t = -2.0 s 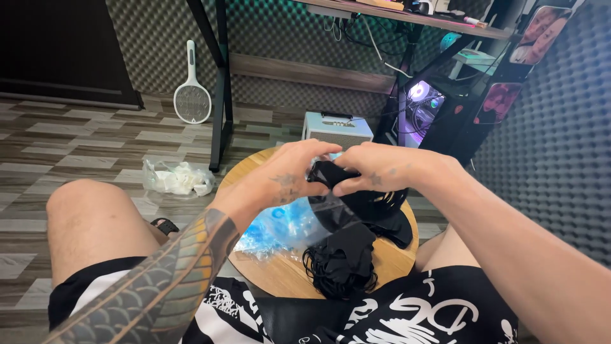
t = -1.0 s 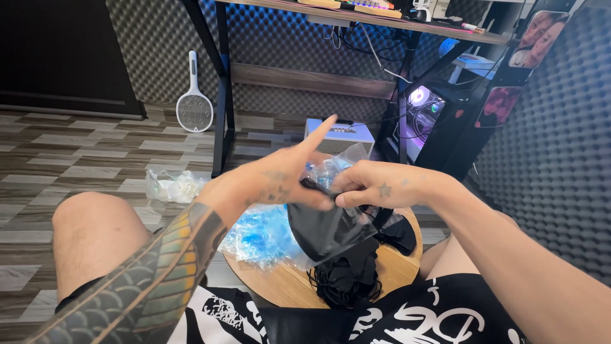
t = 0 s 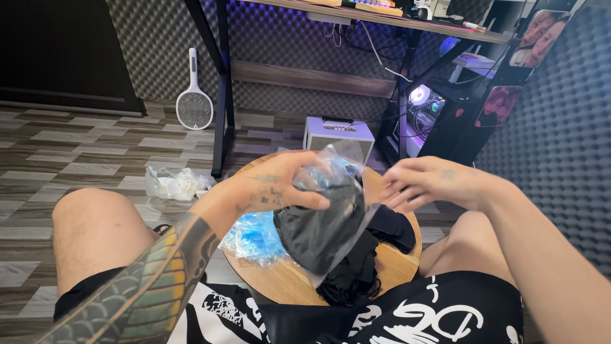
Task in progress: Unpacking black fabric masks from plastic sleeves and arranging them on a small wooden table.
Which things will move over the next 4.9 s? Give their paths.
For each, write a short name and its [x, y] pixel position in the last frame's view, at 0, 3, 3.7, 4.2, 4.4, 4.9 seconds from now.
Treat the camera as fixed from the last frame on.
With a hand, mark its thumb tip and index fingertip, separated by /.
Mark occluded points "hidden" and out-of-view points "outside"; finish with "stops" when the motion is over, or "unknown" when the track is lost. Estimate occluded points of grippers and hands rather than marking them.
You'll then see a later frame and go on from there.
clear plastic sleeve: [325, 212] [331, 179] stops
bunch of black masks: [320, 222] [331, 182] stops
black fabric mask: hidden [343, 245] [345, 248] [336, 241] [322, 238] [292, 232]
left hand: [330, 209]/[328, 173] [263, 239]/[253, 219] [272, 257]/[270, 247] [325, 231]/[323, 227] [301, 227]/[304, 231] [284, 227]/[287, 231]
right hand: [384, 170]/[378, 186] [582, 196]/[568, 188] [355, 242]/[363, 232] [341, 222]/[340, 219] [347, 217]/[352, 215] [350, 250]/[359, 232]

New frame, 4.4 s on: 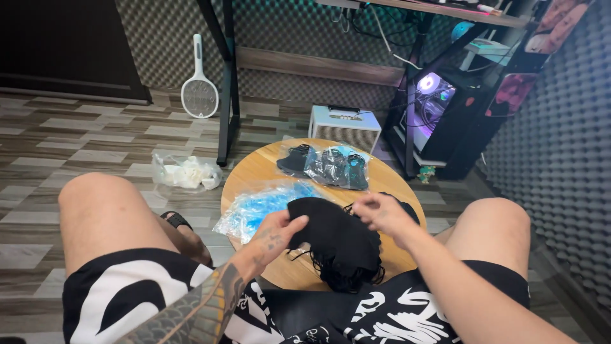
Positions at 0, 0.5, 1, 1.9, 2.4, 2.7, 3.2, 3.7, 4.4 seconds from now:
black fabric mask: [327, 226] [297, 220] [296, 219] [294, 219] hidden hidden hidden hidden hidden
black fabric mask: hidden [345, 236] [349, 237] [317, 225] [307, 219] [289, 214] [298, 221] [288, 218] hidden
black fabric mask: hidden hidden hidden hidden hidden [342, 238] [353, 231] [325, 231] [324, 233]
left hand: [306, 215]/[309, 219] [289, 215]/[292, 219] [288, 216]/[290, 217] [305, 223]/[308, 217] [299, 216]/[299, 209] [279, 213]/[278, 209] [289, 218]/[285, 211] [304, 221]/[301, 210] [317, 222]/[317, 221]
right hand: [352, 205]/[358, 204] [354, 239]/[364, 222] [360, 225]/[366, 219] [314, 206]/[318, 194] [325, 203]/[326, 189] [356, 246]/[366, 230] [366, 226]/[368, 214] [339, 218]/[339, 212] [328, 220]/[334, 215]

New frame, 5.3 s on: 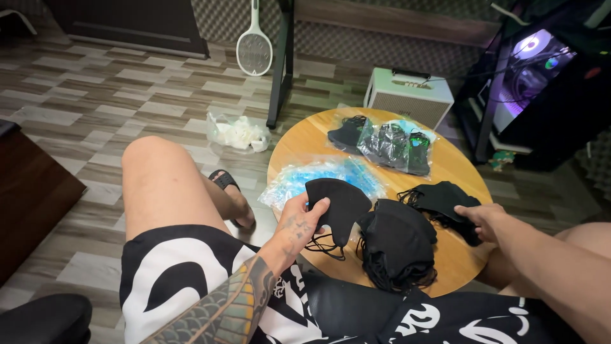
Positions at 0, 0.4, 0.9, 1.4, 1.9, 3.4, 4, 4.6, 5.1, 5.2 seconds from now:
small stack of black masks: [447, 206] [445, 196] [444, 209] [445, 207] [461, 177] hidden hidden hidden hidden hidden
black fabric mask: [339, 204] [336, 204] [329, 205] [328, 205] [330, 207] [329, 211] [341, 201] hidden hidden hidden
black fabric mask: hidden hidden hidden hidden hidden [389, 227] [416, 210] [390, 216] [392, 204] [396, 207]
left hand: [326, 199]/[333, 201] [325, 199]/[329, 205] [320, 200]/[323, 204] [317, 201]/[322, 204] [319, 202]/[325, 206] [319, 205]/[317, 203] [334, 195]/[334, 197] [378, 191]/[381, 208] [386, 180]/[392, 185] [386, 174]/[391, 176]
right hand: [456, 207]/[480, 214] [449, 200]/[459, 205] [453, 216]/[468, 223] [447, 219]/[458, 224] [462, 187]/[473, 181] [401, 226]/[413, 210] [432, 190]/[426, 182] [399, 188]/[396, 177] [411, 165]/[396, 170] [414, 169]/[398, 177]

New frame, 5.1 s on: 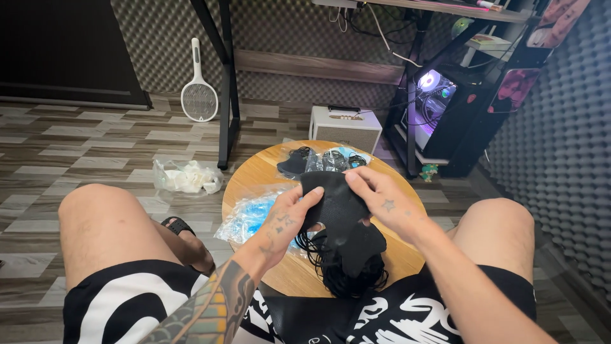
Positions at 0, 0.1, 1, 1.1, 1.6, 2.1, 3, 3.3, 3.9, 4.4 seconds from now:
black fabric mask: [336, 208] [339, 210] [315, 214] [306, 214] [301, 225] [299, 226] hidden hidden hidden hidden
black fabric mask: hidden hidden hidden hidden [351, 236] [361, 229] [331, 236] [323, 229] [287, 213] [292, 219]
black fabric mask: hidden hidden hidden hidden hidden hidden hidden hidden [349, 236] [368, 225]
left hand: [326, 187]/[334, 192] [325, 182]/[332, 185] [316, 210]/[314, 213] [305, 211]/[304, 213] [300, 222]/[299, 223] [299, 222]/[297, 222] [320, 220]/[322, 234] [318, 220]/[317, 225] [284, 212]/[283, 214] [292, 216]/[290, 216]
right hand: [347, 175]/[338, 182] [349, 178]/[340, 187] [357, 198]/[355, 205] [358, 222]/[364, 214] [363, 231]/[369, 224] [377, 211]/[377, 207] [331, 209]/[329, 209] [340, 196]/[338, 199] [361, 245]/[374, 232] [384, 218]/[388, 214]

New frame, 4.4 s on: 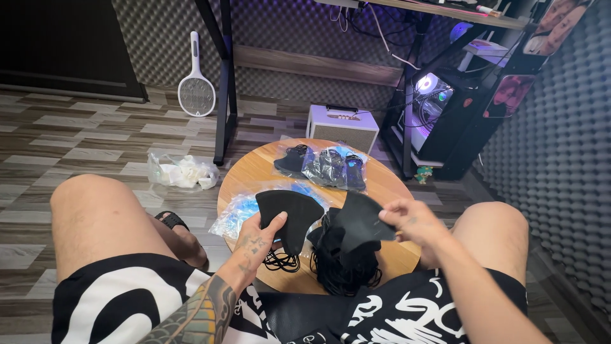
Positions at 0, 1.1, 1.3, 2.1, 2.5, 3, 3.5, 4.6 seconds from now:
black fabric mask: [364, 223] [324, 232] [320, 228] [332, 214] [306, 210] [298, 212] [299, 213] hidden
black fabric mask: hidden hidden hidden hidden hidden [344, 237] [351, 236] [336, 227]
left hand: [289, 211]/[287, 211] [307, 218]/[315, 220] [306, 204]/[312, 210] [324, 195]/[330, 204] [305, 211]/[303, 213] [294, 215]/[295, 215] [297, 215]/[298, 214] [331, 225]/[323, 231]
right hand: [380, 216]/[384, 212] [326, 209]/[330, 213] [328, 205]/[328, 218] [341, 190]/[333, 196] [351, 217]/[358, 215] [353, 242]/[369, 225] [371, 227]/[372, 223] [342, 210]/[342, 199]

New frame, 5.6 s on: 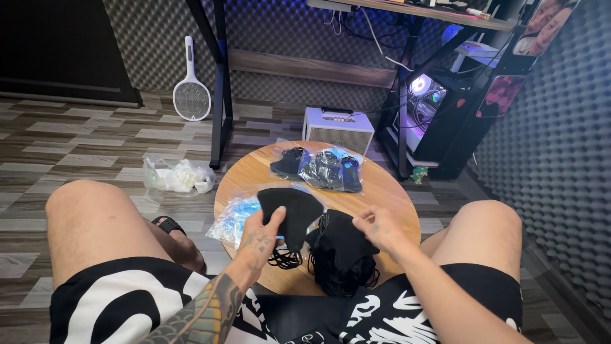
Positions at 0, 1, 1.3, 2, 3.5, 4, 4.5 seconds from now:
black fabric mask: [342, 237] [348, 236] [354, 226] [326, 228] [328, 209] [315, 214] [296, 216]
left hand: [287, 204]/[289, 214] [292, 211]/[292, 216] [292, 210]/[291, 215] [316, 214]/[313, 228] [313, 176]/[322, 189] [312, 205]/[308, 208] [293, 210]/[286, 213]
right hand: [354, 218]/[359, 219] [367, 225]/[368, 227] [372, 211]/[372, 210] [331, 205]/[332, 200] [337, 184]/[330, 193] [349, 224]/[358, 221] [354, 236]/[365, 228]

